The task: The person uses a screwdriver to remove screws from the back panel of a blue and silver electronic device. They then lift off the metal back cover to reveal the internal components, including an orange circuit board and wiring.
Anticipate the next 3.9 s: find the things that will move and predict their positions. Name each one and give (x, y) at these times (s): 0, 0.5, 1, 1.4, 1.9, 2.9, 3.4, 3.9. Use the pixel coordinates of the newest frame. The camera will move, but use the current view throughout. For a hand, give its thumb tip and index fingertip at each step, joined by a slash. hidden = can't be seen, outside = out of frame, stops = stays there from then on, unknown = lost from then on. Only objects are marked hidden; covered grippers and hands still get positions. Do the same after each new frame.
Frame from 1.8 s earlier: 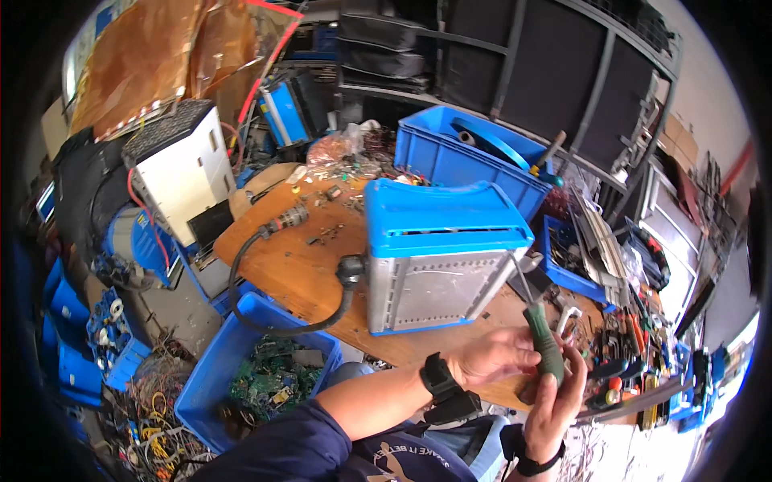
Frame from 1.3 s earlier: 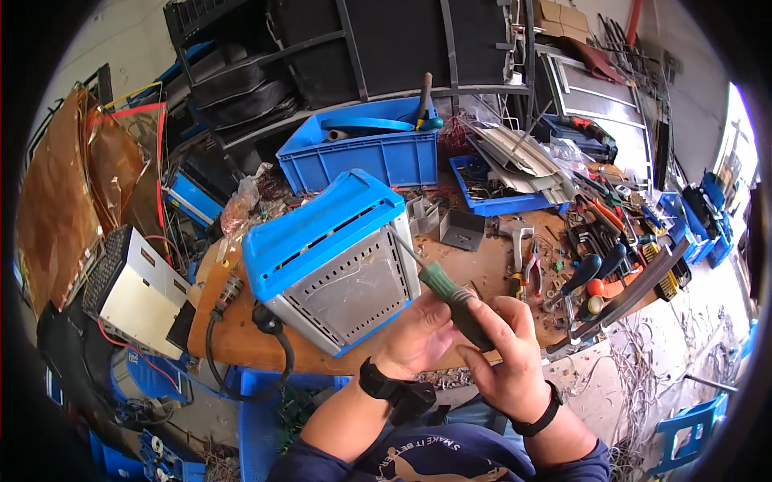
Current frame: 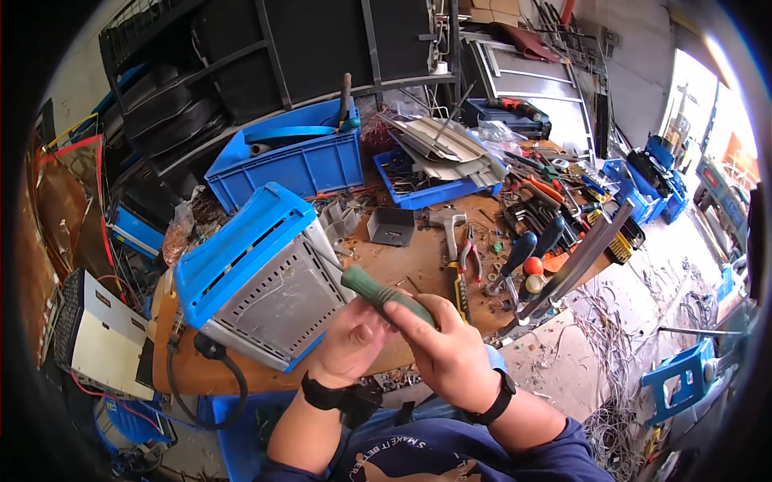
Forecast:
left hand: (362, 328)/(401, 291) (366, 313)/(402, 287) (361, 315)/(397, 294) (363, 320)/(404, 290) (357, 319)/(396, 296) (354, 319)/(396, 295) (362, 317)/(394, 290) (359, 319)/(387, 303)
right hand: (409, 341)/(392, 302) (405, 347)/(409, 302) (403, 354)/(405, 305) (405, 347)/(404, 316) (402, 359)/(410, 309) (409, 357)/(396, 329) (409, 355)/(406, 322) (402, 361)/(398, 322)

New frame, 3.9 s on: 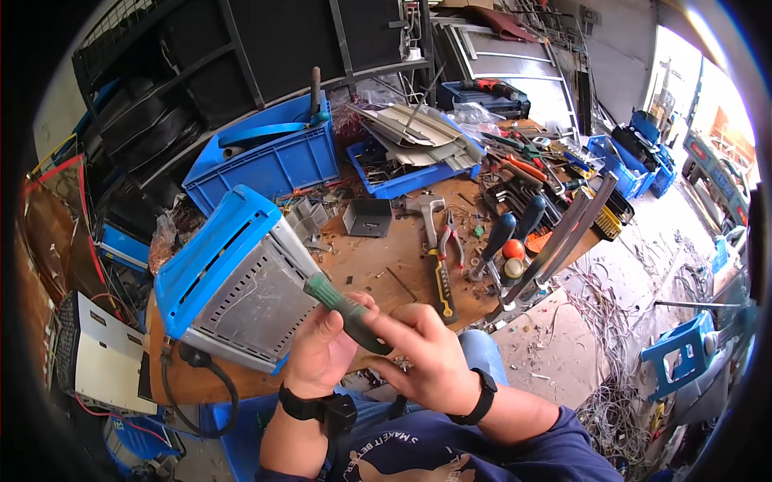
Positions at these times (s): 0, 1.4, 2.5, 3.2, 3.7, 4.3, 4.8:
green-handled screwdriver: (328, 295) (315, 349) (342, 303) (375, 321) (369, 318) (355, 342) (336, 375)
left hand: (330, 317)/(361, 298) (307, 358)/(338, 331) (326, 310)/(338, 298) (186, 335)/(157, 313) (215, 330)/(181, 325) (207, 334)/(176, 329) (318, 373)/(331, 379)
right hand: (380, 357)/(370, 317) (354, 385)/(354, 345) (368, 346)/(366, 324) (394, 345)/(398, 336) (383, 341)/(391, 329) (377, 359)/(378, 348) (354, 392)/(358, 377)

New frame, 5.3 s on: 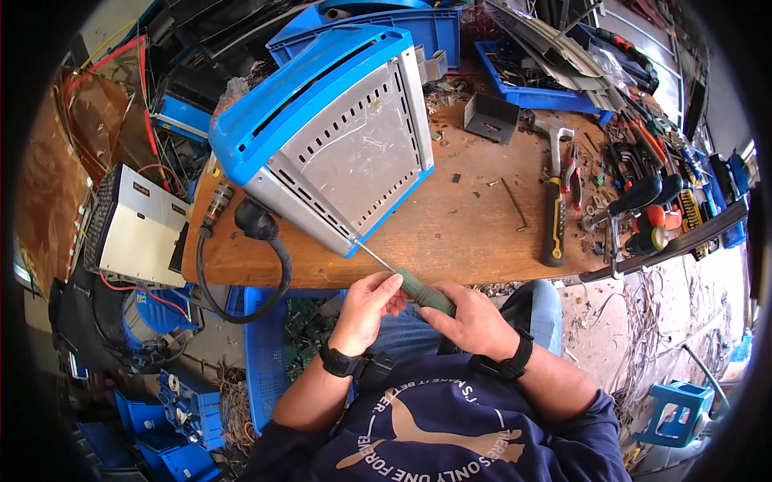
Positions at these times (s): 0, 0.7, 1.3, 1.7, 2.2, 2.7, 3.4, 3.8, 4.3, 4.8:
left hand: (395, 275)/(406, 286) (409, 273)/(429, 288) (408, 282)/(430, 288) (407, 280)/(425, 288) (403, 294)/(428, 297) (400, 295)/(427, 294) (415, 292)/(434, 291) (411, 291)/(435, 291) (417, 301)/(441, 296) (419, 288)/(442, 287)
right hand: (427, 314)/(433, 294) (423, 306)/(421, 309) (422, 319)/(440, 298) (426, 315)/(432, 305) (456, 321)/(459, 306) (438, 324)/(433, 336) (441, 315)/(461, 304) (447, 329)/(456, 306) (441, 324)/(454, 316) (445, 319)/(461, 304)

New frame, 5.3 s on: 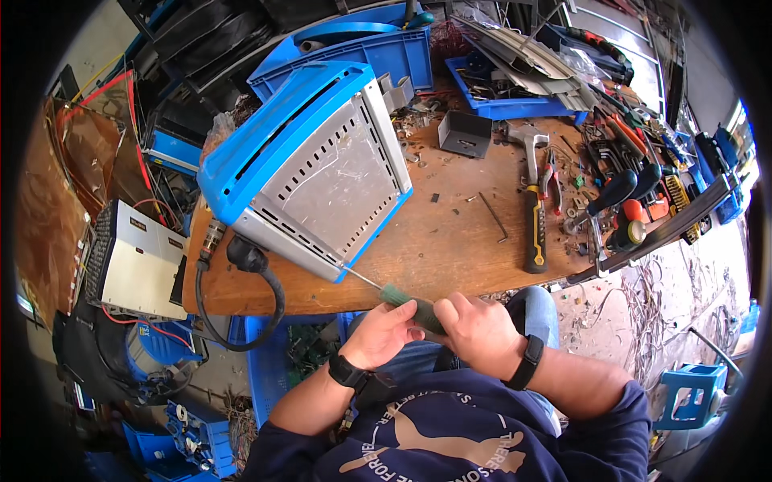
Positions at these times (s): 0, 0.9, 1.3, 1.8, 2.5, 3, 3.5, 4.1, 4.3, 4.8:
left hand: (406, 304)/(424, 300) (407, 306)/(427, 306) (405, 306)/(427, 313) (405, 305)/(431, 315) (410, 307)/(439, 304) (408, 306)/(443, 297) (406, 310)/(438, 306) (411, 311)/(440, 305) (407, 310)/(439, 297) (424, 305)/(454, 298)
right hand: (437, 335)/(450, 313) (433, 332)/(447, 308) (430, 342)/(428, 323) (433, 340)/(443, 318) (436, 339)/(432, 316) (431, 340)/(441, 331) (435, 337)/(450, 314) (433, 339)/(447, 311) (433, 338)/(446, 316) (445, 341)/(457, 297)

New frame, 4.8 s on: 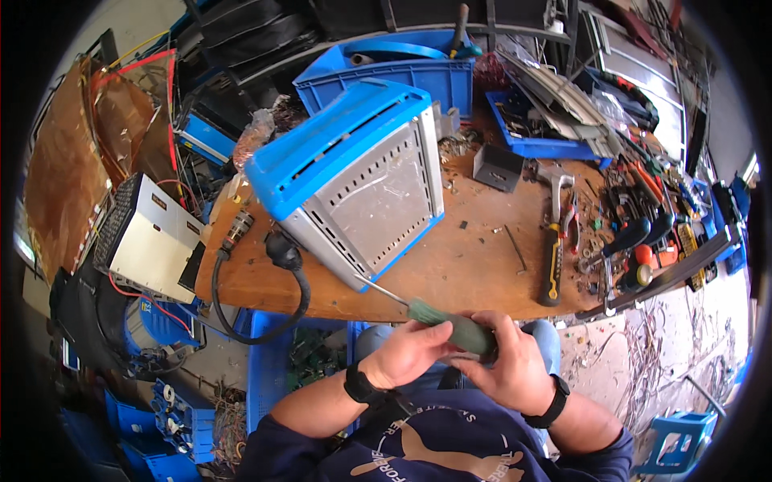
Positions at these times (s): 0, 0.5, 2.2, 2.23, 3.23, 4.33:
green-handled screwdriver: (428, 316) (416, 264) (387, 269) (387, 269) (383, 271) (365, 279)
left hand: (445, 322)/(473, 319) (328, 260)/(286, 220) (326, 235)/(293, 175) (325, 235)/(293, 176) (302, 241)/(300, 183) (349, 308)/(371, 295)
right hand: (460, 358)/(477, 318) (455, 314)/(471, 267) (422, 330)/(436, 278) (422, 330)/(437, 278) (408, 321)/(403, 291) (407, 353)/(367, 320)

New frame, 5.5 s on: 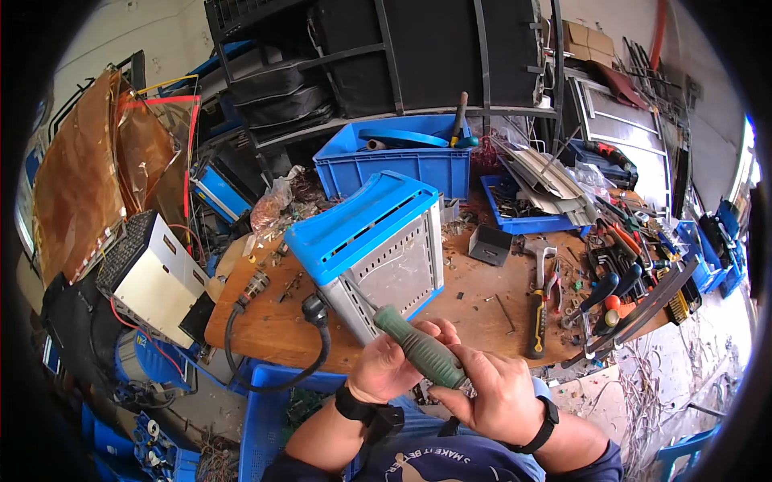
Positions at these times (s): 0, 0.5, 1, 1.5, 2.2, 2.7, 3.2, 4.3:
left hand: (393, 348)/(439, 330) (401, 364)/(437, 339) (405, 365)/(441, 339) (406, 367)/(447, 337) (405, 367)/(445, 347) (398, 383)/(439, 351) (396, 388)/(441, 356) (402, 383)/(447, 348)
right hand: (435, 394)/(453, 350) (441, 397)/(455, 352) (461, 394)/(462, 351) (461, 382)/(466, 349) (451, 391)/(459, 359) (430, 410)/(454, 366) (434, 408)/(433, 379) (443, 401)/(432, 380)

